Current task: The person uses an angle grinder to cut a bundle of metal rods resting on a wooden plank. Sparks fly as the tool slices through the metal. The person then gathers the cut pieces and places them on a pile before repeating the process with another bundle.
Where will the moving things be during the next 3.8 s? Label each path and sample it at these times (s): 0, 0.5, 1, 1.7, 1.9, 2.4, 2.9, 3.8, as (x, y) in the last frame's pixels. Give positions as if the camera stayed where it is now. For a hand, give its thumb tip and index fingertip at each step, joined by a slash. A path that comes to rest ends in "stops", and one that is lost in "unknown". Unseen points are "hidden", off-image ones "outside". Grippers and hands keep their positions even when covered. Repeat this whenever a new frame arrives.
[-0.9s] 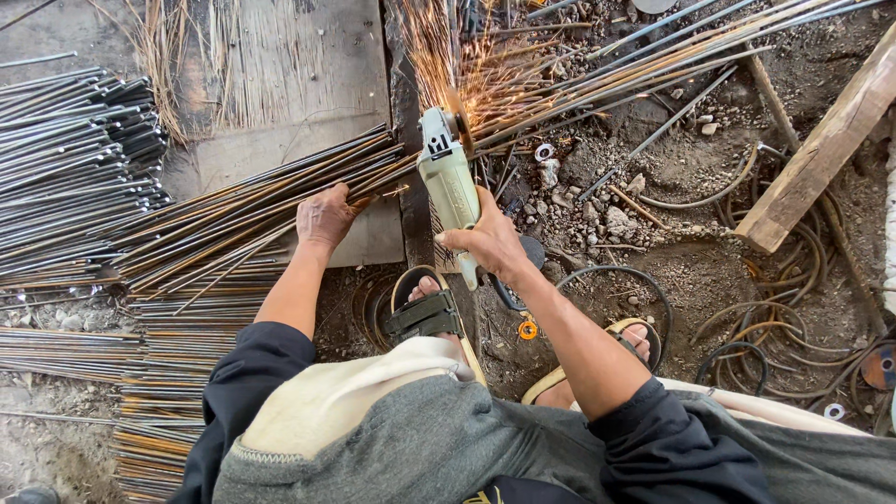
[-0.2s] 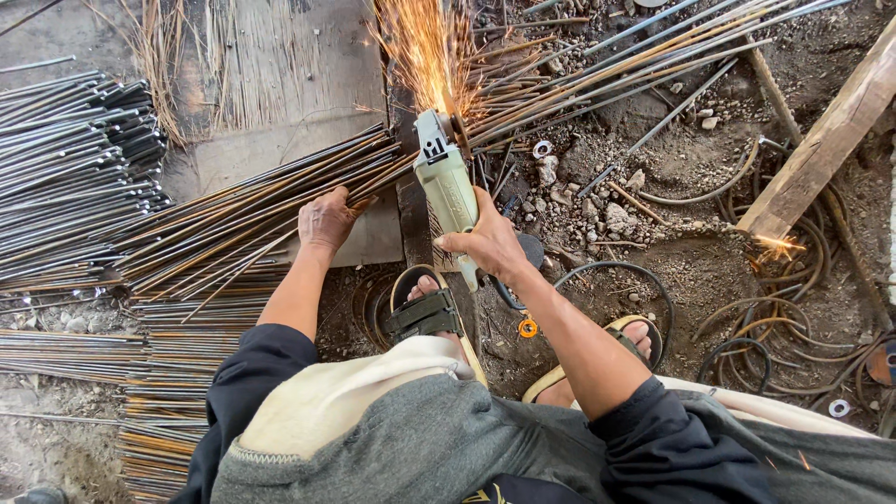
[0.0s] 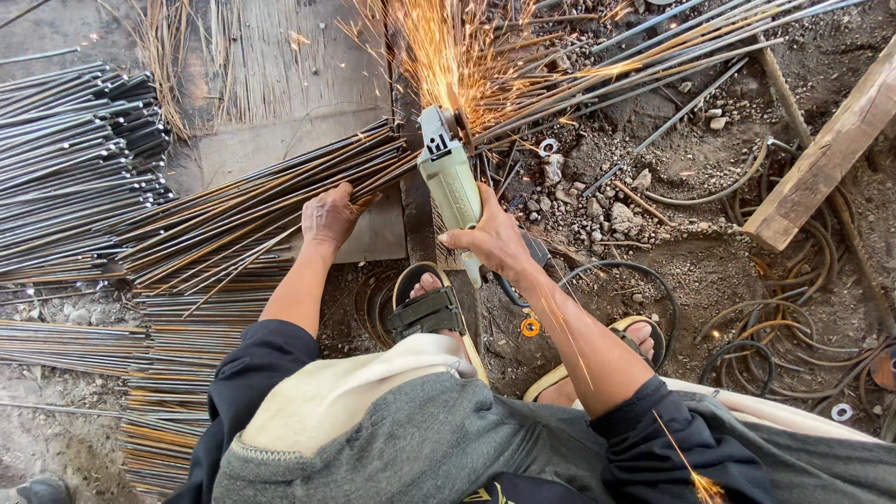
pale green angle grinder: (451, 179) (448, 180) (448, 178) (448, 177) (476, 162) (505, 142) (513, 136) (518, 136)
small bundle of rusty metal rods: (336, 206) (335, 206) (337, 206) (336, 207) (328, 212) (320, 221) (261, 229) (275, 243)
left hand: (373, 197)/(349, 199) (373, 196)/(350, 199) (374, 197)/(351, 198) (373, 199)/(350, 201) (370, 198)/(353, 203) (364, 196)/(350, 213) (313, 218)/(287, 222) (325, 217)/(315, 212)
right hand: (439, 239)/(472, 185) (439, 240)/(472, 184) (436, 238)/(470, 182) (437, 235)/(470, 181) (452, 223)/(488, 172) (480, 193)/(516, 156) (484, 184)/(520, 153) (490, 180)/(522, 151)

